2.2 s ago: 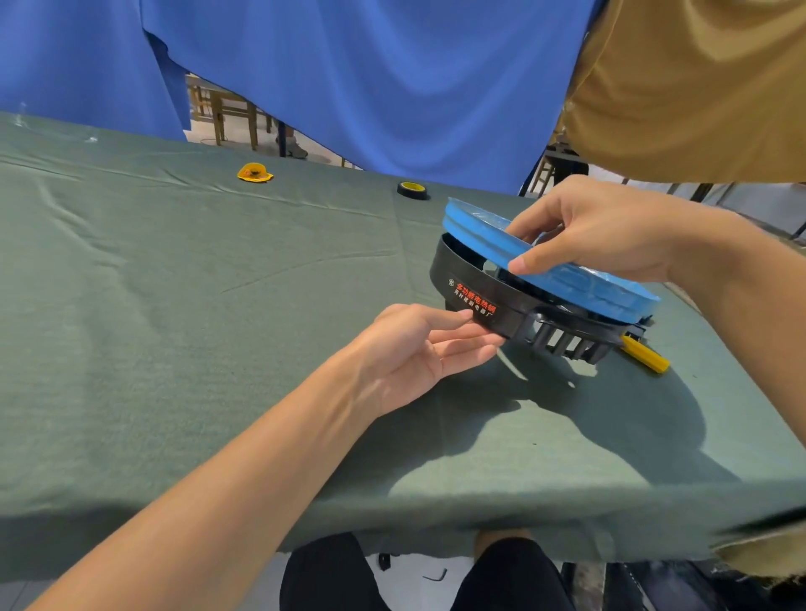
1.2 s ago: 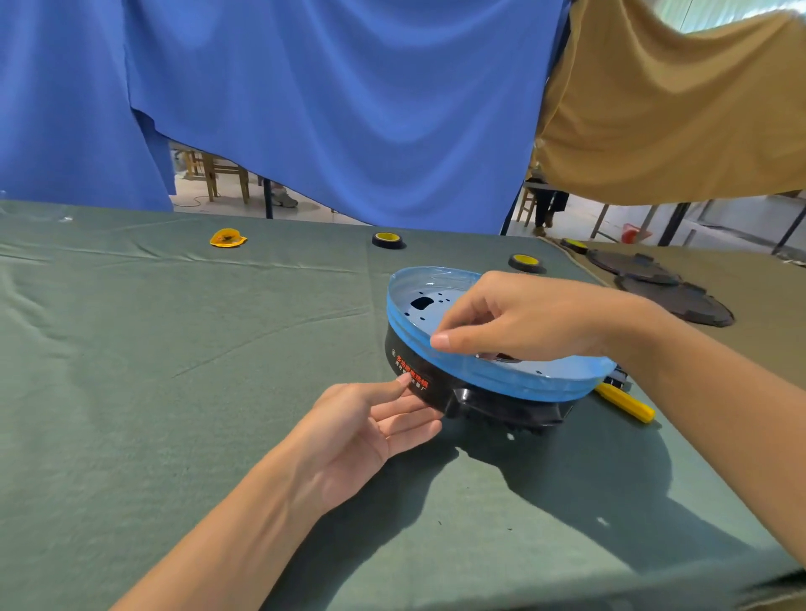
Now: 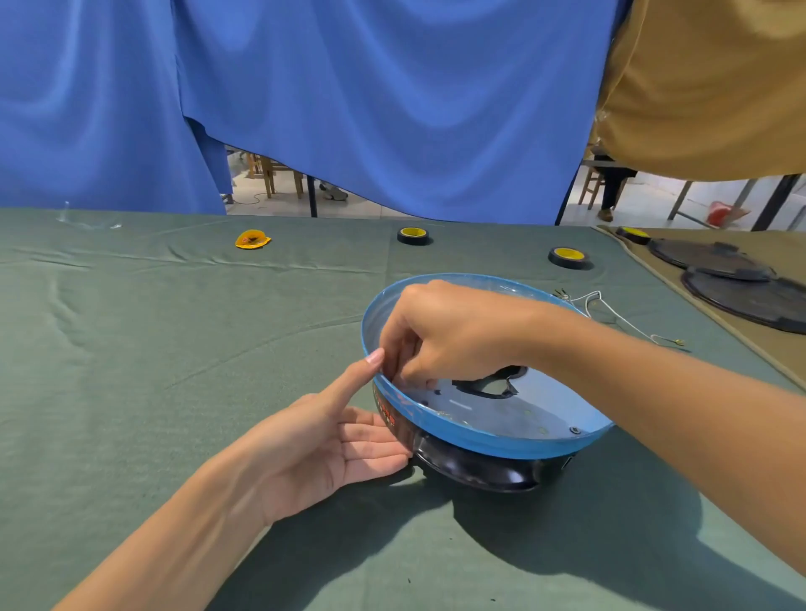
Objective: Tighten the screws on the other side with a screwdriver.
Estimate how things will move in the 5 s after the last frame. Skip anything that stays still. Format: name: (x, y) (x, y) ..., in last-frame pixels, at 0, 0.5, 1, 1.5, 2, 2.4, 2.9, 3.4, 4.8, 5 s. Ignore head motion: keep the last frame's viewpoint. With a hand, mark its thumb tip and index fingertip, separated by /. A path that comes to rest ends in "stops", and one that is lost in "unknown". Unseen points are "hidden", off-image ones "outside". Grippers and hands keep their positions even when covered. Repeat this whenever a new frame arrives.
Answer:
yellow-handled screwdriver: (666, 440) (666, 440) (666, 440) (666, 440) (666, 440) (666, 440) (666, 440) (668, 308) (405, 279) (397, 283)
left hand: (388, 364)/(401, 431) (387, 359)/(402, 431) (387, 361)/(402, 431) (385, 362)/(403, 433) (384, 362)/(400, 433) (387, 361)/(402, 433) (390, 356)/(394, 425) (393, 355)/(396, 420) (378, 341)/(391, 412) (379, 344)/(390, 413)
right hand: (401, 375)/(384, 381) (397, 382)/(389, 386) (393, 370)/(404, 386) (394, 378)/(392, 379) (397, 367)/(391, 384) (389, 370)/(410, 386) (623, 335)/(638, 367) (649, 306)/(648, 291) (391, 286)/(375, 263) (373, 260)/(376, 258)

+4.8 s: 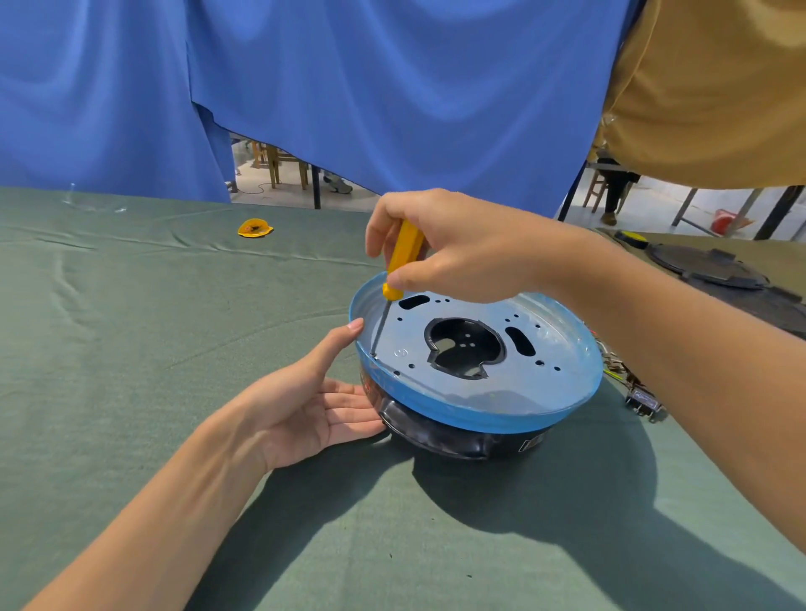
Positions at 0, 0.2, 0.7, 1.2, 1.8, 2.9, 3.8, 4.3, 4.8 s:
yellow-handled screwdriver: (398, 268) (390, 273) (379, 273) (384, 276) (388, 277) (386, 278) (384, 282) (388, 272) (384, 282)
right hand: (386, 276)/(372, 253) (370, 250)/(372, 249) (333, 258)/(368, 245) (362, 263)/(359, 237) (377, 249)/(375, 253) (359, 254)/(361, 244) (336, 253)/(375, 243) (379, 258)/(359, 246) (336, 253)/(370, 240)

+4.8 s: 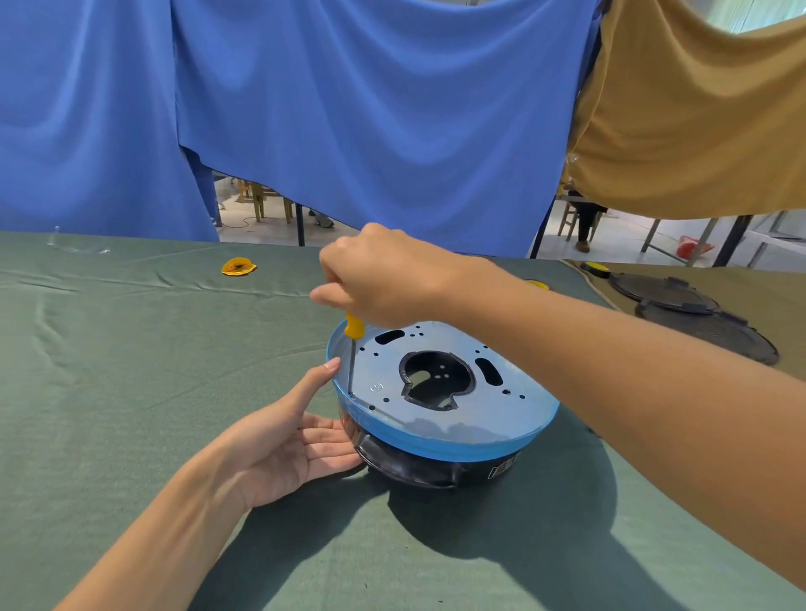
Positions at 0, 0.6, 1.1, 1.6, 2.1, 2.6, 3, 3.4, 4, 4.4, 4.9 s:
right hand: (312, 297)/(344, 284) (350, 303)/(338, 297) (342, 304)/(345, 294) (328, 298)/(366, 297) (320, 296)/(374, 294) (364, 303)/(352, 297) (348, 313)/(360, 302) (347, 303)/(351, 297) (322, 301)/(366, 296) (325, 294)/(374, 297) (363, 308)/(374, 319)

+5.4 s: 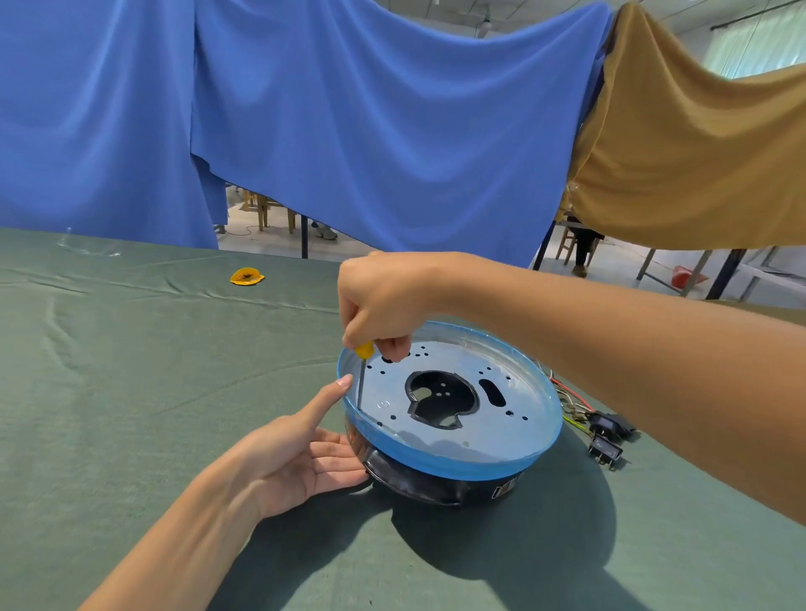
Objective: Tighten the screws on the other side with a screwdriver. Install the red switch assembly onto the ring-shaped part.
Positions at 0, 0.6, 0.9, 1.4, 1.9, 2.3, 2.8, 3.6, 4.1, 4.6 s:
blue metal pan with black ring base: (448, 412) (449, 414) (448, 412) (449, 413) (448, 412) (442, 406) (424, 412) (416, 415) (391, 417) (381, 388)
yellow-handled screwdriver: (365, 349) (346, 348) (346, 348) (355, 343) (408, 352) (619, 364) (630, 467) (720, 525) stops
left hand: (361, 388)/(362, 447) (361, 385)/(362, 446) (360, 386)/(366, 449) (358, 388)/(365, 448) (361, 387)/(360, 446) (364, 392)/(349, 423) (316, 402)/(320, 411) (511, 484)/(475, 428) (477, 467)/(484, 459) (465, 473)/(461, 436)
right hand: (361, 326)/(377, 343) (358, 342)/(370, 356) (367, 334)/(381, 340) (369, 356)/(377, 354) (392, 325)/(409, 336) (570, 339)/(566, 370) (562, 440)/(569, 442) (517, 432)/(530, 408) (503, 402)/(489, 404) (459, 393)/(451, 393)

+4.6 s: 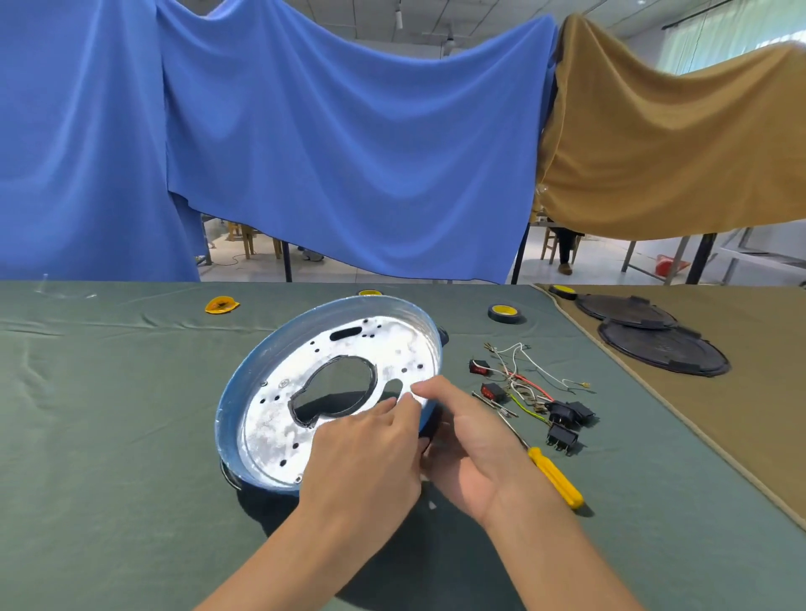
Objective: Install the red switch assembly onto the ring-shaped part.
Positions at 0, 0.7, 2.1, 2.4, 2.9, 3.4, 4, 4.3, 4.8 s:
blue metal pan with black ring base: (330, 397) (348, 348) (355, 403) (356, 406) (351, 409) (360, 414) (360, 413) (367, 410) (371, 409)
left hand: (417, 470)/(410, 434) (305, 334)/(329, 378) (333, 397)/(283, 425) (312, 402)/(303, 421) (322, 410)/(311, 425) (318, 468)/(312, 479) (368, 464)/(365, 431) (378, 453)/(369, 433) (389, 492)/(372, 426)
right hand: (401, 394)/(398, 396) (374, 419)/(384, 329) (477, 387)/(477, 389) (379, 394)/(370, 395) (362, 404)/(349, 415) (380, 419)/(363, 427) (422, 422)/(381, 417) (523, 389)/(500, 385) (481, 389)/(484, 385)

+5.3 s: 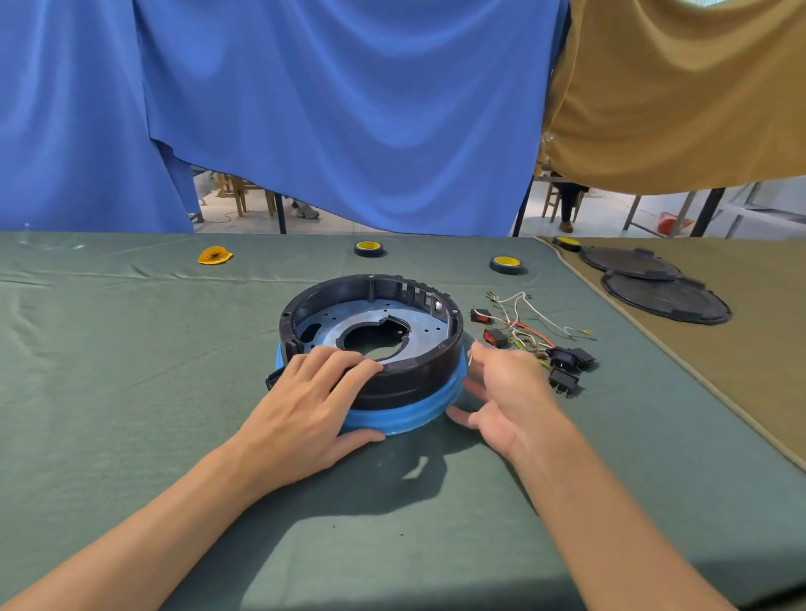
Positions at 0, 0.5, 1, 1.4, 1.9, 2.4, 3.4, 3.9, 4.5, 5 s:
blue metal pan with black ring base: (371, 353) (351, 358) (342, 352) (337, 321) (332, 285) (373, 368) (382, 390) stops
small silver screw: (470, 357) (464, 349) (458, 341) (453, 335) (469, 279) (417, 279) (317, 323) (289, 344) (287, 351) (289, 352)
left hand: (387, 426)/(373, 360) (381, 435)/(364, 368) (341, 429)/(344, 353) (310, 356)/(305, 300) (286, 272)/(263, 225) (296, 302)/(313, 325) (279, 333)/(305, 381) (276, 332)/(308, 379) (271, 325)/(305, 380) (270, 328)/(305, 382)
right hand: (466, 351)/(462, 351) (454, 375)/(449, 360) (450, 375)/(447, 370) (444, 329)/(439, 323) (463, 279)/(457, 284) (414, 282)/(407, 296) (319, 306)/(309, 311) (285, 331)/(289, 327) (281, 342)/(278, 338) (285, 346)/(284, 347)

